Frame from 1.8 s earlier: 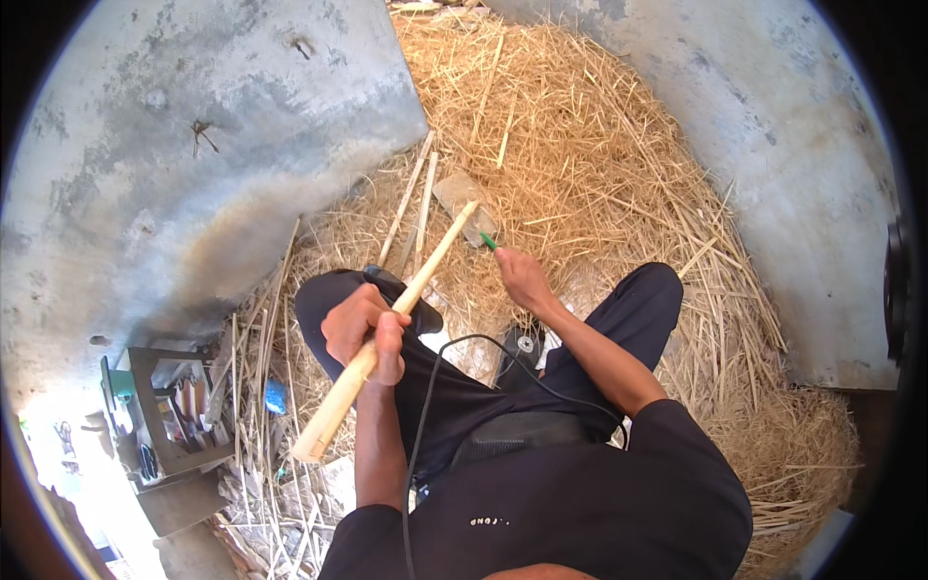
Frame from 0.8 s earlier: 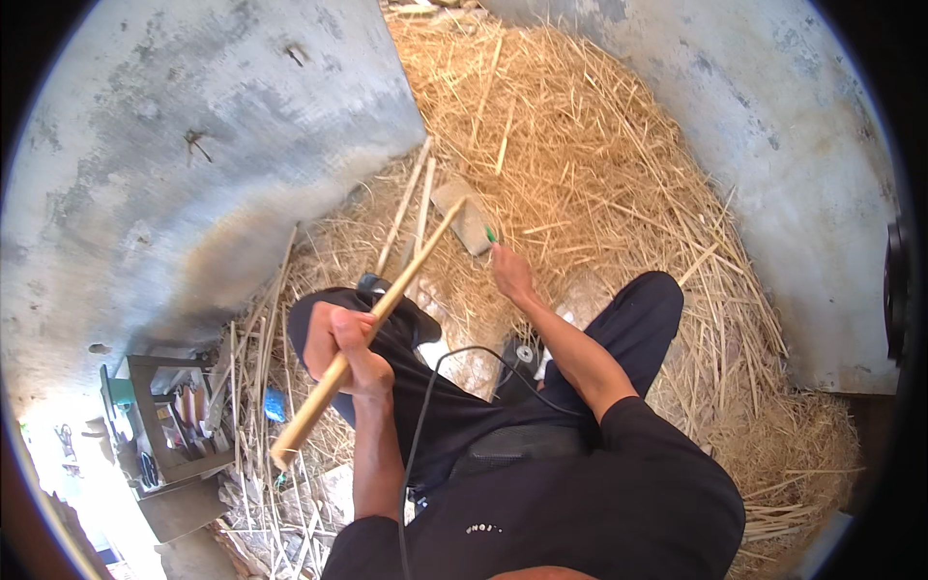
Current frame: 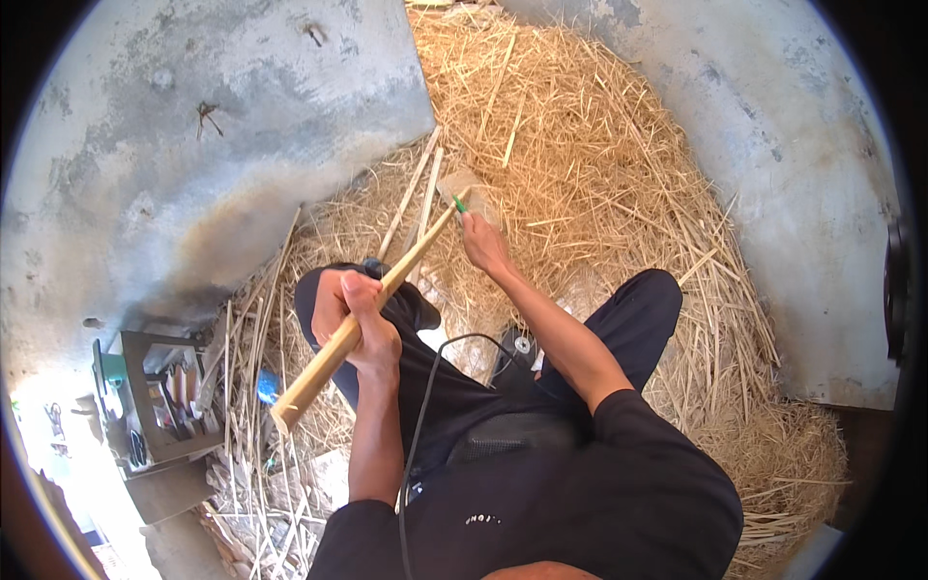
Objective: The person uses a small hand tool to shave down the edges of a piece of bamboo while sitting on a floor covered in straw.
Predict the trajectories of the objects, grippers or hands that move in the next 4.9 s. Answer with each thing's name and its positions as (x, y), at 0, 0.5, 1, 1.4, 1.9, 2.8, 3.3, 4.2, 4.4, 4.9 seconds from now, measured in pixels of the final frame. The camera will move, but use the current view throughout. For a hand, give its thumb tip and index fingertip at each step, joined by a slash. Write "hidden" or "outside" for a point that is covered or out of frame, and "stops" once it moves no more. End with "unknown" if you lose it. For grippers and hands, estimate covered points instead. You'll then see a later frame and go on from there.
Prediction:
split bamboo strip: (377, 297) (375, 301) (382, 301) (380, 307) (386, 307) (390, 314) (388, 315) (395, 313) stops
green utility knife: (460, 206) (450, 279) (458, 257) (455, 280) (499, 260) (459, 269) (446, 278) (484, 244) (457, 263) (473, 237)
left hand: (350, 276)/(374, 293) (348, 282)/(367, 290) (363, 292)/(377, 303) (365, 292)/(377, 304) (387, 294)/(385, 315) (387, 303)/(388, 322) stops
right hand: (470, 221)/(472, 230) (472, 288)/(478, 302) (475, 274)/(482, 283) (478, 288)/(486, 298) (506, 279)/(510, 292) (477, 286)/(488, 299) (470, 284)/(474, 297) (495, 254)/(499, 271) (473, 272)/(477, 286) (481, 252)/(487, 266)

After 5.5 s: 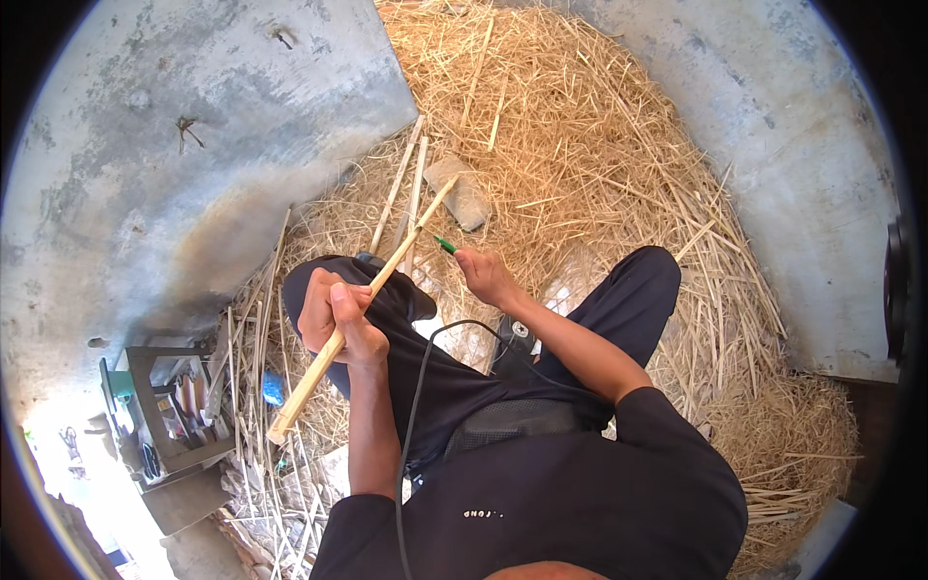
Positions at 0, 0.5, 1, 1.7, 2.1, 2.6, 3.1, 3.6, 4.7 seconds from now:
split bamboo strip: (364, 300) (349, 302) (358, 299) (350, 297) (350, 295) (372, 302) (376, 298) (386, 290) (371, 293)
green utility knife: (445, 245) (440, 243) (457, 226) (421, 264) (432, 242) (422, 267) (437, 237) (473, 236) (465, 237)
left hand: (333, 287)/(355, 304) (309, 285)/(341, 304) (323, 282)/(350, 302) (305, 280)/(339, 289) (312, 277)/(338, 298) (329, 278)/(349, 307) (341, 281)/(352, 310) (352, 270)/(365, 305) (334, 273)/(352, 307)
right hand: (452, 252)/(458, 266) (461, 247)/(466, 262) (464, 239)/(471, 255) (438, 271)/(447, 285) (443, 267)/(454, 283) (438, 271)/(448, 287) (446, 253)/(456, 269) (481, 241)/(491, 257) (466, 241)/(476, 262)

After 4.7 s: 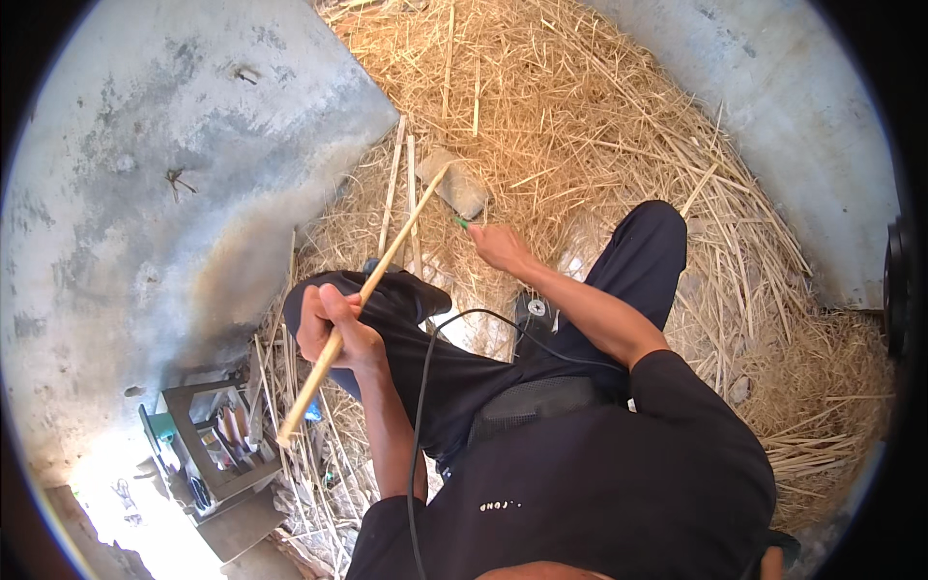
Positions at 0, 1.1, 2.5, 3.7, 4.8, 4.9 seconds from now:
split bamboo strip: (362, 297) (365, 300) (365, 311) (362, 323) (371, 334) (375, 331)
green utility knife: (463, 223) (423, 234) (421, 247) (417, 272) (450, 222) (448, 221)
left hand: (323, 286)/(348, 313) (344, 301)/(357, 317) (329, 342)/(332, 323) (353, 348)/(345, 320) (361, 334)/(365, 322) (367, 335)/(368, 322)
right hand: (464, 228)/(479, 246) (447, 237)/(461, 251) (435, 253)/(452, 261) (439, 270)/(461, 278) (453, 231)/(476, 248) (454, 225)/(477, 244)

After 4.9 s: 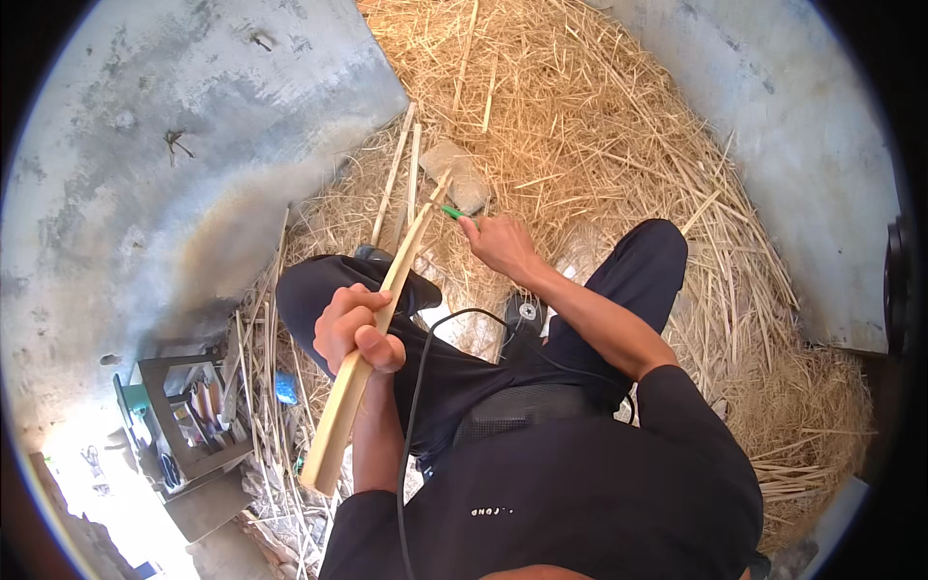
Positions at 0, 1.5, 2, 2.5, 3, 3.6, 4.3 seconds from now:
split bamboo strip: (374, 322) (358, 312) (354, 315) (355, 313) (352, 313) (359, 313) (351, 314)
green utility knife: (451, 213) (433, 214) (430, 206) (441, 200) (451, 160) (442, 187) (423, 190)
left hand: (367, 326)/(367, 312) (329, 308)/(335, 305) (334, 330)/(332, 320) (338, 323)/(338, 314) (331, 323)/(331, 316) (350, 321)/(349, 308) (332, 310)/(334, 304)
right hand: (457, 218)/(477, 240) (445, 224)/(459, 237) (446, 215)/(462, 229) (455, 200)/(453, 228) (463, 172)/(457, 177) (449, 196)/(458, 209) (435, 199)/(446, 209)

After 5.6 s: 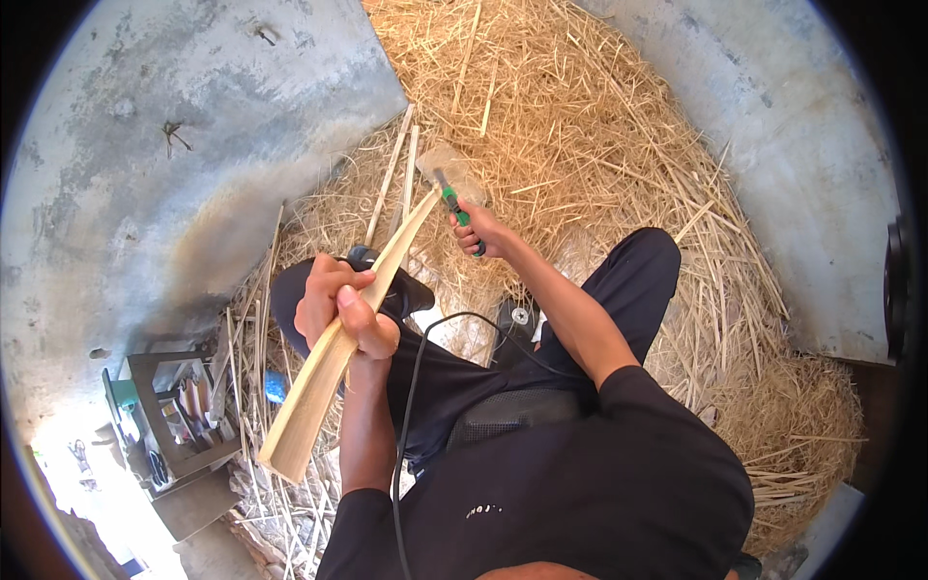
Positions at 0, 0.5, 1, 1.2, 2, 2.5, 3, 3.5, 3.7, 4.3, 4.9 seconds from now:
split bamboo strip: (352, 319) (344, 315) (306, 329) (310, 318) (323, 323) (316, 347) (330, 334) (336, 339) (346, 338) (363, 345) (362, 354)
green utility knife: (452, 202) (447, 199) (439, 192) (461, 185) (467, 211) (432, 202) (471, 192) (460, 195) (427, 243) (435, 266) (422, 307)
left hand: (350, 288)/(353, 280) (343, 282)/(346, 275) (302, 296)/(314, 290) (298, 283)/(312, 282) (329, 292)/(335, 289) (320, 315)/(324, 311) (317, 322)/(318, 312) (320, 329)/(323, 324) (335, 350)/(335, 328) (362, 330)/(358, 324) (360, 341)/(359, 336)
right hand: (451, 194)/(455, 210) (454, 202)/(445, 225) (450, 205)/(449, 211) (471, 200)/(471, 211) (469, 215)/(480, 220) (437, 214)/(444, 223) (478, 206)/(477, 212) (469, 206)/(474, 225) (443, 250)/(456, 265) (452, 282)/(470, 288) (442, 320)/(466, 320)

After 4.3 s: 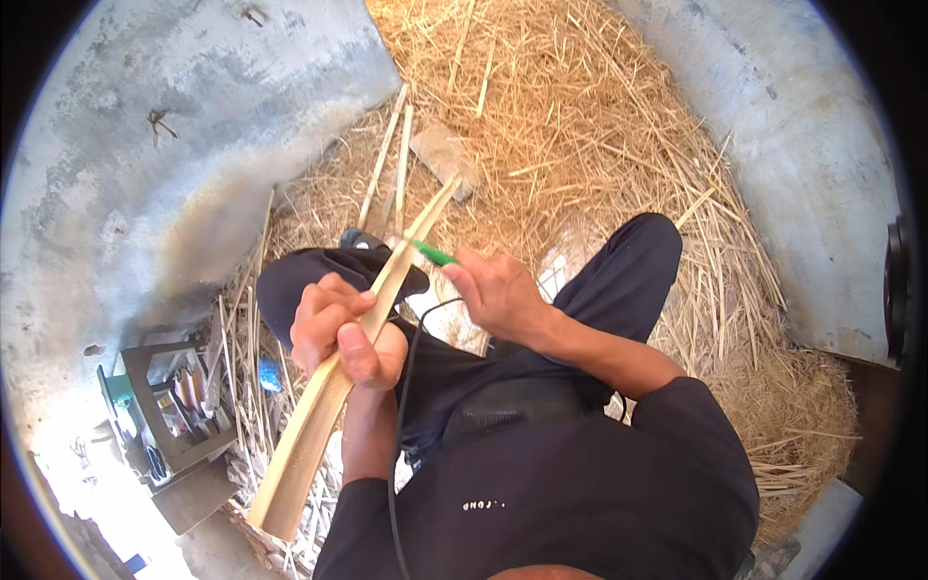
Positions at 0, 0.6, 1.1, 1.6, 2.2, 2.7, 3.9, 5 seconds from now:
split bamboo strip: (357, 341) (355, 350) (370, 343) (370, 343) (366, 343) (368, 344) (350, 328) (324, 300)
green utility knife: (432, 254) (418, 297) (479, 234) (448, 250) (458, 222) (467, 228) (460, 213) (524, 221)
left hand: (355, 325)/(351, 318) (353, 337)/(352, 330) (371, 329)/(364, 326) (370, 328)/(363, 325) (369, 329)/(358, 321) (372, 338)/(361, 327) (348, 302)/(348, 303) (346, 244)/(337, 265)
right hand: (449, 270)/(468, 276) (440, 311)/(465, 311) (484, 261)/(492, 262) (459, 252)/(474, 265) (473, 230)/(485, 242) (485, 222)/(474, 253) (471, 208)/(469, 240) (517, 219)/(519, 219)

